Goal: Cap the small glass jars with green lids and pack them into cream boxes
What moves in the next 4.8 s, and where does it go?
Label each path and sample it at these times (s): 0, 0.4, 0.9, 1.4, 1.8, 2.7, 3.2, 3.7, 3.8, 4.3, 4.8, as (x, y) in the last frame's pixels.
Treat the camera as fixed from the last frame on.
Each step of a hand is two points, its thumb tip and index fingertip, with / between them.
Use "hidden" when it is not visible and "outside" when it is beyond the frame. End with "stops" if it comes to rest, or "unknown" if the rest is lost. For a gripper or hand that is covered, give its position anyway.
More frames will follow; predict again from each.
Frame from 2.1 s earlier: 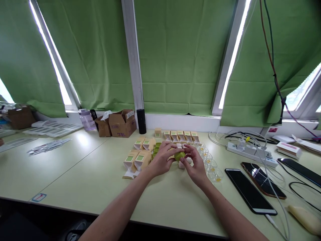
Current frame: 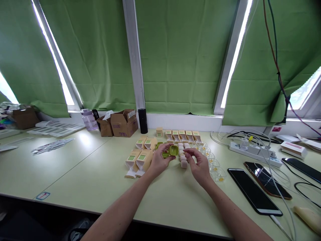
green square lid: (174, 151) (175, 152) (178, 155) (179, 158) (179, 158) (179, 158) (177, 155) (181, 154) (182, 154) (180, 156) (180, 157)
left hand: (174, 157)/(173, 145) (176, 158)/(175, 146) (179, 161)/(179, 150) (179, 162)/(182, 152) (179, 163)/(182, 152) (179, 163)/(182, 152) (178, 160)/(179, 147) (178, 159)/(177, 146) (175, 156)/(176, 152) (177, 155)/(176, 158) (177, 155)/(176, 158)
right hand: (187, 153)/(184, 152) (186, 153)/(186, 152) (186, 157)/(182, 154) (185, 158)/(181, 157) (185, 158)/(182, 159) (184, 159)/(180, 159) (185, 161)/(180, 150) (186, 159)/(183, 148) (186, 159)/(183, 149) (186, 161)/(182, 151) (185, 160)/(182, 152)

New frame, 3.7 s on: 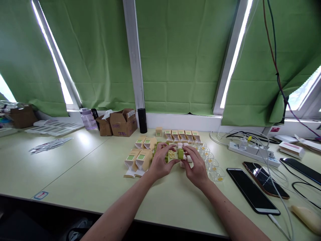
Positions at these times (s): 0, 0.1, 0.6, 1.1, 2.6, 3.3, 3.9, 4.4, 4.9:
left hand: (177, 159)/(176, 146) (175, 156)/(175, 151) (176, 155)/(175, 157) (176, 154)/(175, 157) (173, 153)/(173, 156) (176, 160)/(178, 147) stops
right hand: (185, 159)/(182, 148) (185, 159)/(183, 148) (185, 161)/(181, 151) (184, 160)/(181, 151) (184, 160)/(182, 151) (185, 161)/(181, 149) (184, 161)/(178, 155) stops

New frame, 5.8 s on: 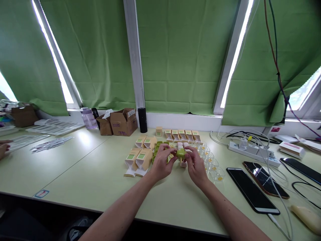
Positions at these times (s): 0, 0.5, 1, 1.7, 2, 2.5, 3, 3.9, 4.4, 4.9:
green square lid: (181, 153) (180, 153) (181, 155) (181, 156) (181, 157) (174, 147) (172, 147) (172, 149) (174, 150) (174, 151)
pale pink rounded insert: (183, 164) (183, 164) (183, 164) (183, 164) (183, 164) (183, 164) (183, 161) (187, 151) (188, 153) (184, 153)
left hand: (175, 157)/(177, 151) (175, 153)/(175, 153) (175, 157)/(176, 149) (177, 159)/(176, 147) (178, 162)/(181, 150) (173, 151)/(173, 142) (169, 148)/(170, 142) (169, 148)/(172, 143) (172, 149)/(174, 145) (173, 150)/(173, 146)
right hand: (187, 154)/(184, 149) (181, 159)/(181, 149) (183, 158)/(182, 154) (184, 158)/(183, 155) (182, 158)/(183, 155) (187, 157)/(185, 155) (186, 167)/(182, 162) (188, 153)/(187, 148) (186, 153)/(185, 149) (184, 154)/(184, 148)

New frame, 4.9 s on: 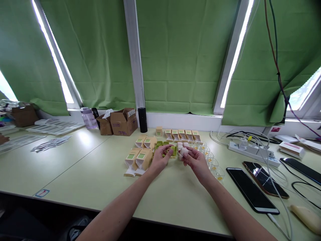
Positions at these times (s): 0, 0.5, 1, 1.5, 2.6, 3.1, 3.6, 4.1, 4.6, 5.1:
left hand: (173, 149)/(173, 146) (176, 153)/(175, 148) (177, 155)/(174, 150) (179, 156)/(174, 152) (176, 153)/(178, 144) (179, 156)/(181, 148) (180, 154)/(180, 148) (179, 155)/(180, 148) (182, 157)/(182, 150) (182, 157)/(182, 150)
right hand: (184, 153)/(184, 148) (180, 155)/(179, 152) (180, 155)/(179, 154) (180, 154)/(179, 148) (180, 157)/(182, 152) (181, 160)/(177, 152) stops

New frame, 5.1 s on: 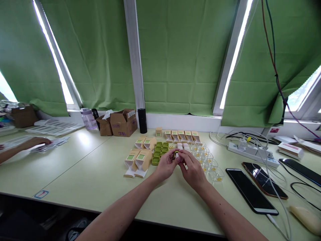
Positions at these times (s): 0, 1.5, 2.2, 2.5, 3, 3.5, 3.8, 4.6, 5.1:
green square lid: (176, 154) (180, 154) (174, 150) (169, 146) (169, 146) (164, 143) (164, 143) (166, 144) (170, 146)
pale pink rounded insert: (179, 157) (183, 154) (178, 152) (173, 148) (173, 148) (169, 144) (168, 144) (169, 147) (171, 150)
small clear glass jar: (218, 176) (218, 176) (218, 176) (218, 175) (219, 174) (178, 150) (178, 153) stops
left hand: (181, 157)/(181, 151) (175, 159)/(181, 149) (176, 151)/(176, 151) (171, 147)/(172, 152) (170, 147)/(171, 150) (165, 144)/(167, 147) (164, 144)/(166, 148) (168, 146)/(168, 147) (171, 149)/(170, 148)
right hand: (181, 160)/(177, 154) (185, 151)/(184, 151) (186, 150)/(182, 155) (201, 153)/(199, 153) (224, 175)/(220, 178) (182, 152)/(183, 147) (182, 149)/(181, 149) (175, 160)/(175, 150) (173, 157)/(178, 148)

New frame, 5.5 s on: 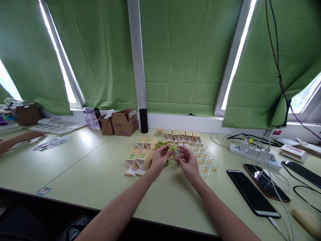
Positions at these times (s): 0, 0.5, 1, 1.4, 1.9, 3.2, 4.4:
green square lid: (174, 147) (174, 149) (175, 152) (175, 153) (180, 151) (179, 153) (179, 167)
pale pink rounded insert: (175, 152) (175, 153) (177, 154) (178, 155) (180, 157) (182, 155) hidden
small clear glass jar: (178, 155) (178, 156) (177, 156) (177, 157) (180, 155) (181, 155) (179, 172)
left hand: (174, 151)/(173, 148) (175, 152)/(173, 147) (176, 154)/(174, 149) (176, 153)/(174, 148) (175, 154)/(176, 148) (180, 160)/(177, 148) (181, 174)/(180, 163)
right hand: (174, 157)/(179, 148) (174, 157)/(178, 148) (174, 160)/(177, 149) (174, 158)/(177, 149) (185, 155)/(183, 148) (178, 159)/(184, 147) (192, 151)/(192, 147)

